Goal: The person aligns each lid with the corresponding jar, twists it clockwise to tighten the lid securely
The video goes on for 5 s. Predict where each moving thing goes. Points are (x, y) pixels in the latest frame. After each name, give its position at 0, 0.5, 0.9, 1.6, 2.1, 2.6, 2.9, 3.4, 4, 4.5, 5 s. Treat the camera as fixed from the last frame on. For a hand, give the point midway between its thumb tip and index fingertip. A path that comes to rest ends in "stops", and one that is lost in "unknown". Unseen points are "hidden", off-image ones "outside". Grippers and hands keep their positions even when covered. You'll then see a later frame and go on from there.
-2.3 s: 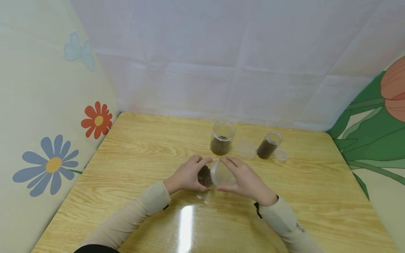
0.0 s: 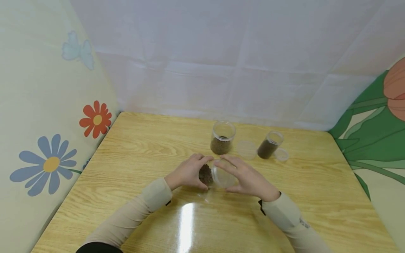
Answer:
right hand: (222, 179) (221, 176) (220, 174) (222, 170) (222, 177) (221, 178) (222, 176) (224, 172) (226, 177) (224, 177) (225, 170)

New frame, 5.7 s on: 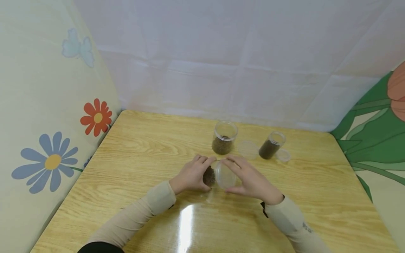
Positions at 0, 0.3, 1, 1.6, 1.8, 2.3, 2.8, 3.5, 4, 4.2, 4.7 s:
clear jar of brown grains: (211, 175) (211, 175) (211, 175) (211, 174) (211, 175) (211, 174) (212, 174) (211, 174) (212, 172) (211, 171) (205, 168)
large translucent plastic lid: (227, 174) (228, 174) (226, 174) (227, 173) (227, 173) (227, 174) (227, 173) (226, 173) (221, 170) (218, 168) (208, 163)
left hand: (215, 175) (215, 175) (215, 175) (215, 175) (215, 175) (215, 174) (215, 174) (214, 174) (211, 174) (210, 173) (205, 170)
right hand: (224, 177) (225, 173) (226, 178) (224, 176) (224, 174) (224, 179) (222, 177) (222, 177) (236, 173) stops

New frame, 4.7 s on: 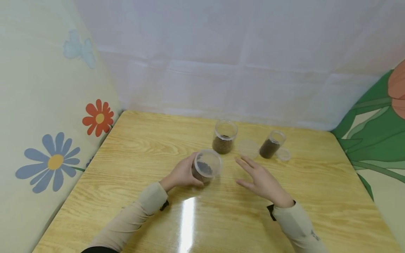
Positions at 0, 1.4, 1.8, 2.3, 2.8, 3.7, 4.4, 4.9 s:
clear jar of brown grains: (205, 167) (198, 161) (193, 157) (191, 156) (189, 153) (189, 152) (185, 149) (182, 146)
large translucent plastic lid: (208, 162) (199, 154) (194, 149) (191, 148) (189, 146) (189, 145) (185, 141) (182, 138)
left hand: (205, 169) (199, 163) (195, 160) (193, 158) (191, 156) (191, 155) (187, 151) (184, 149)

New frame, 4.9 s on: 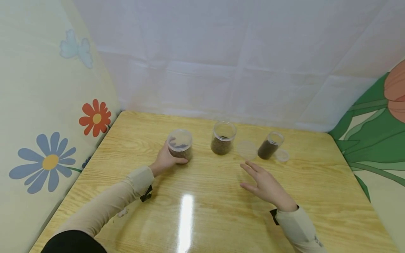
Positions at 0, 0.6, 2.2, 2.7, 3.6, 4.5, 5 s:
clear jar of brown grains: (180, 147) (177, 144) (169, 138) stops
large translucent plastic lid: (180, 138) (175, 136) (168, 129) stops
left hand: (182, 149) (178, 146) (169, 137) (164, 136) (158, 136) (188, 150) (201, 147)

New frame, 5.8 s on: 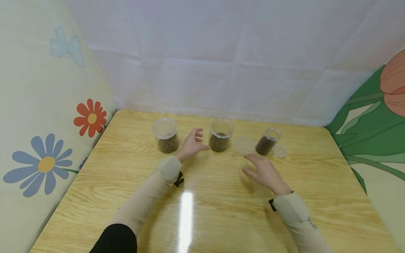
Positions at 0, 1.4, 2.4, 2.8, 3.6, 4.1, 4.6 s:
left hand: (208, 138) (220, 134) (223, 134) (222, 134) stops
right hand: (246, 164) (249, 165) (249, 163) (249, 164) (245, 156) (243, 151) (240, 147)

